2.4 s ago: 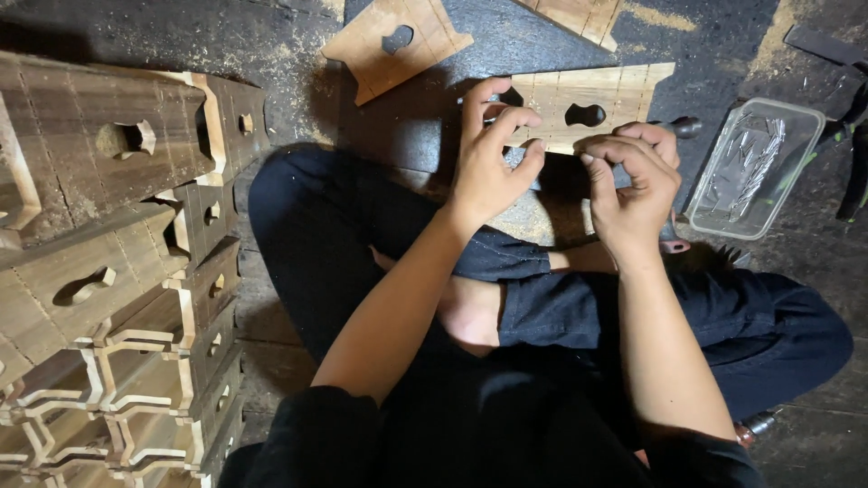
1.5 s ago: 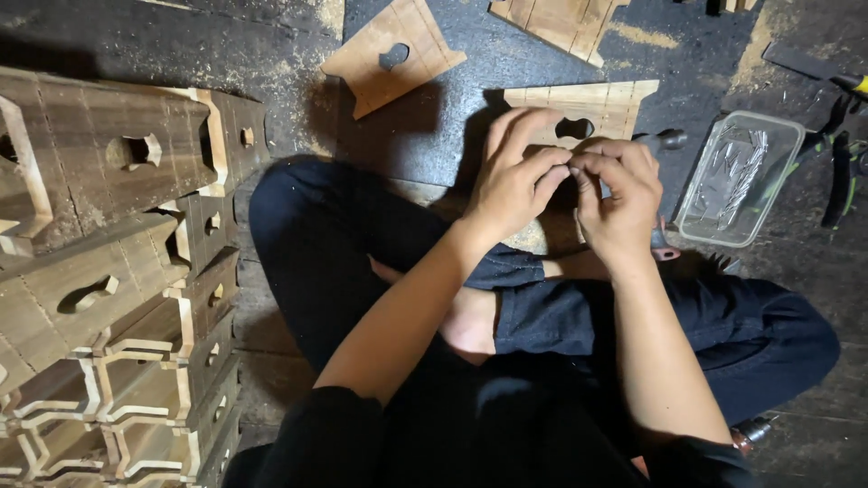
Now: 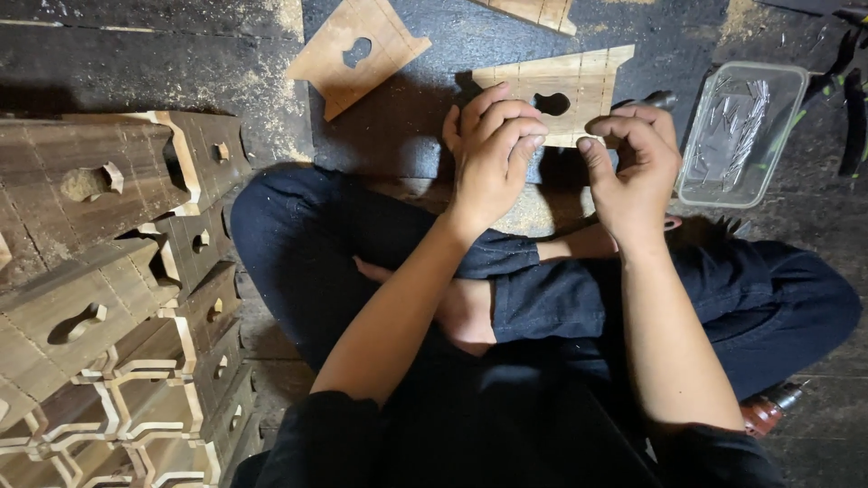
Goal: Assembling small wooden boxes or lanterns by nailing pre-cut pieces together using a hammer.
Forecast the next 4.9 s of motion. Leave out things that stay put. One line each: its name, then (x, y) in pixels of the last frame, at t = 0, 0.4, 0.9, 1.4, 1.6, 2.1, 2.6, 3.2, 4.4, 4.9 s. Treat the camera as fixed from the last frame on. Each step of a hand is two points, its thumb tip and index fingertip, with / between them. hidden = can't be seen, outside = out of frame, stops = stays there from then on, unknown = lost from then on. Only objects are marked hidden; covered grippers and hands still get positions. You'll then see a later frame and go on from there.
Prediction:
wooden box assembly with keyhole cutout: (556, 98) (556, 96) (555, 96) (555, 95) (554, 96) (556, 100) (556, 104) (556, 104) (520, 108) (540, 87)
claw hammer with red and black handle: (656, 106) (656, 106) (656, 106) (656, 106) (656, 106) (656, 106) (638, 152) (604, 197) (648, 215) (663, 216)
left hand: (532, 135)/(541, 136) (536, 133)/(542, 134) (539, 136)/(542, 137) (535, 139)/(541, 136) (541, 137)/(541, 136) (553, 143)/(545, 144) (550, 143)/(542, 145) (527, 137)/(533, 145) (487, 109)/(481, 100) (501, 109)/(459, 76)
right hand: (586, 135)/(595, 132) (587, 134)/(593, 134) (586, 136)/(592, 134) (586, 136)/(592, 135) (587, 136)/(591, 135) (585, 139)/(597, 136) (625, 206)/(653, 164) (601, 241)/(614, 195) (641, 249)/(665, 211) (644, 261)/(675, 221)

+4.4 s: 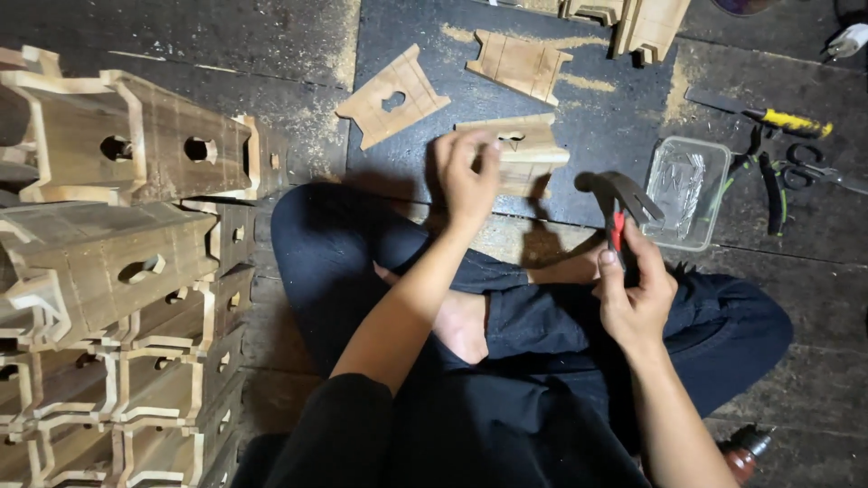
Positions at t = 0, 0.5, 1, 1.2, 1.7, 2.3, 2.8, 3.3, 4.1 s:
wooden box assembly with keyhole cutout: (518, 146) (534, 133) (539, 132) (541, 134) stops
claw hammer with red and black handle: (617, 221) (629, 219) (592, 204) (573, 193) (603, 203) (578, 198) (603, 221) (573, 196) (605, 218)
left hand: (493, 146)/(489, 138) (503, 147)/(473, 120) (514, 150)/(490, 132) (515, 156)/(497, 139) (515, 156)/(504, 147) (518, 157)/(511, 154) (515, 163)/(509, 157) (514, 162)/(511, 158) (522, 163)/(514, 162)
right hand: (613, 249)/(630, 218) (616, 256)/(637, 221) (586, 241)/(592, 216) (577, 227)/(581, 200) (595, 239)/(606, 218) (586, 232)/(583, 203) (596, 254)/(605, 231) (583, 228)/(578, 199) (601, 248)/(613, 226)

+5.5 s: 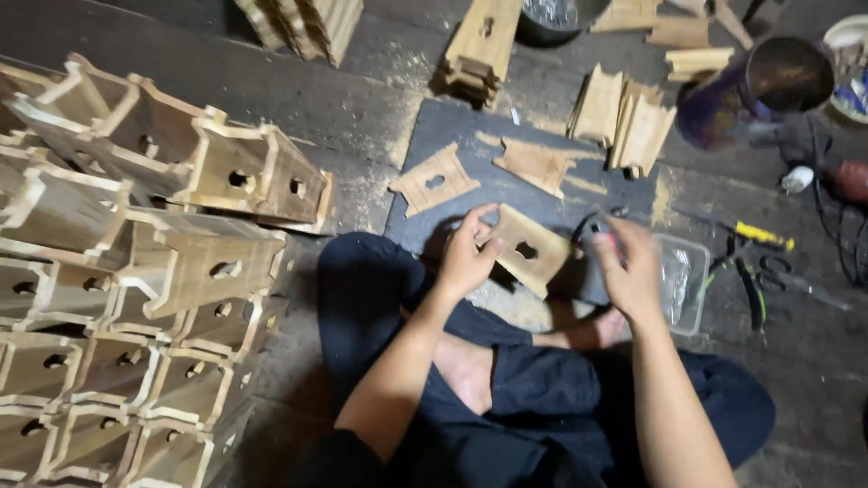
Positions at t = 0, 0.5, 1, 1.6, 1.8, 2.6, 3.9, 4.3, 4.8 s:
wooden box assembly with keyhole cutout: (525, 249) (489, 227) (452, 224) (516, 191) (540, 210) (524, 220) (520, 211) (525, 209) (529, 207)
plain notched wooden side panel: (536, 165) (536, 165) (511, 159) (516, 245) (531, 248) (513, 245) (511, 235) (515, 234) (532, 238)
left hand: (498, 241)/(494, 207) (514, 286)/(477, 234) (461, 291)/(432, 224) (490, 252)/(495, 171) (503, 253)/(523, 185) (495, 242)/(486, 221) (485, 232)/(475, 217) (489, 240)/(487, 206) (523, 237)/(526, 232)
right hand: (600, 236)/(602, 219) (503, 251)/(508, 223) (504, 184)/(495, 146) (530, 254)/(535, 249) (530, 258)/(541, 247) (544, 258)/(553, 252) (553, 248)/(554, 244) stops

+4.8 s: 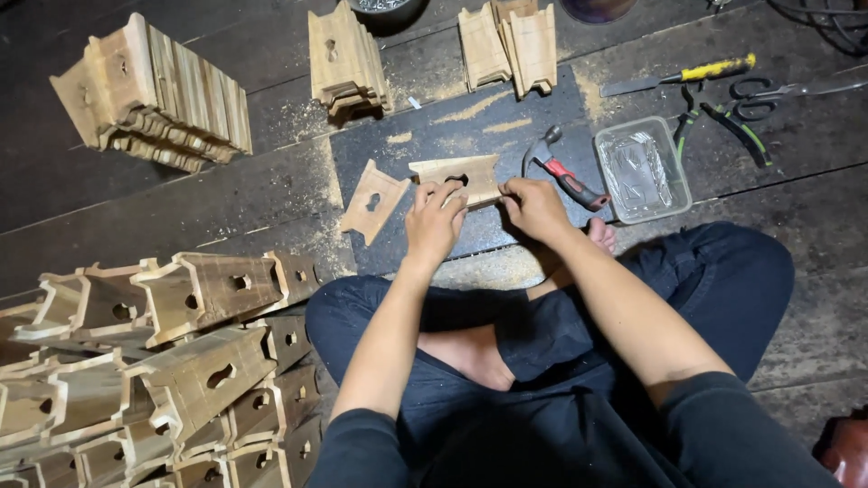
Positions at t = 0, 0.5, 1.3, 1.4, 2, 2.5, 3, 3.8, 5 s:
right hand: (506, 201)/(503, 198) (619, 156)/(628, 151) (613, 178)/(624, 170) (615, 173)/(628, 162) (628, 151)/(629, 135) (544, 157)/(542, 148) (496, 191)/(479, 166) (501, 195)/(485, 169) (503, 197)/(505, 192)

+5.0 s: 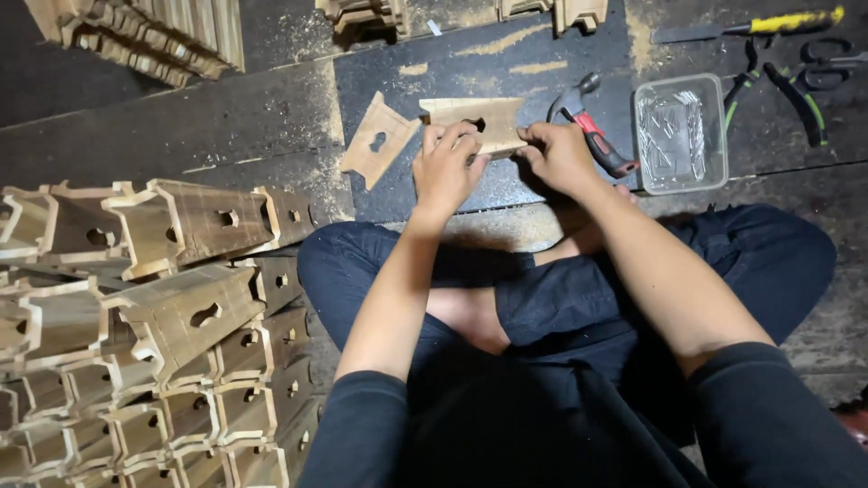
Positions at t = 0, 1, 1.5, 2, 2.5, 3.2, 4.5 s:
claw hammer with red and black handle: (590, 129) (541, 155) (551, 138) (530, 158) (560, 147) (538, 153) (559, 145)
left hand: (486, 159)/(473, 154) (485, 159)/(473, 155) (484, 158)/(475, 153) (485, 160)/(473, 156) (486, 161)/(475, 154) (483, 161)/(472, 157) (445, 169)/(437, 156)
right hand: (520, 151)/(523, 145) (536, 181)/(542, 153) (548, 170)/(553, 145) (528, 179)/(530, 159) (551, 172)/(556, 156) (540, 180)/(541, 159) (570, 160)/(580, 149)

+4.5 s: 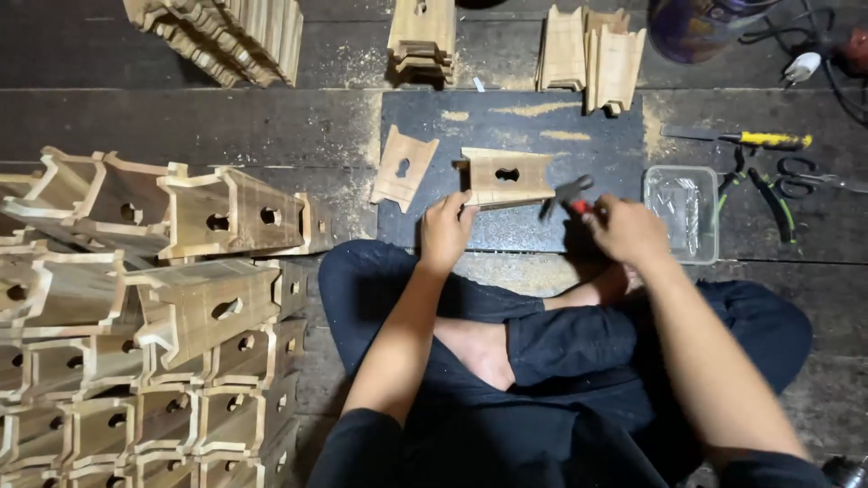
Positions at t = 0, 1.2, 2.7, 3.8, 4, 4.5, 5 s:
wooden box assembly with keyhole cutout: (507, 176) (505, 165) (500, 160) (497, 164) (499, 163) (499, 160) (498, 168)
claw hammer with red and black handle: (579, 206) (580, 219) (580, 219) (552, 183) (536, 187) (515, 207) (526, 207)
right hand: (589, 221)/(597, 213) (684, 188)/(673, 176) (493, 191)/(490, 192) (557, 211)/(556, 185) (550, 203)/(538, 203) (523, 222)/(517, 210) (531, 226)/(526, 213)

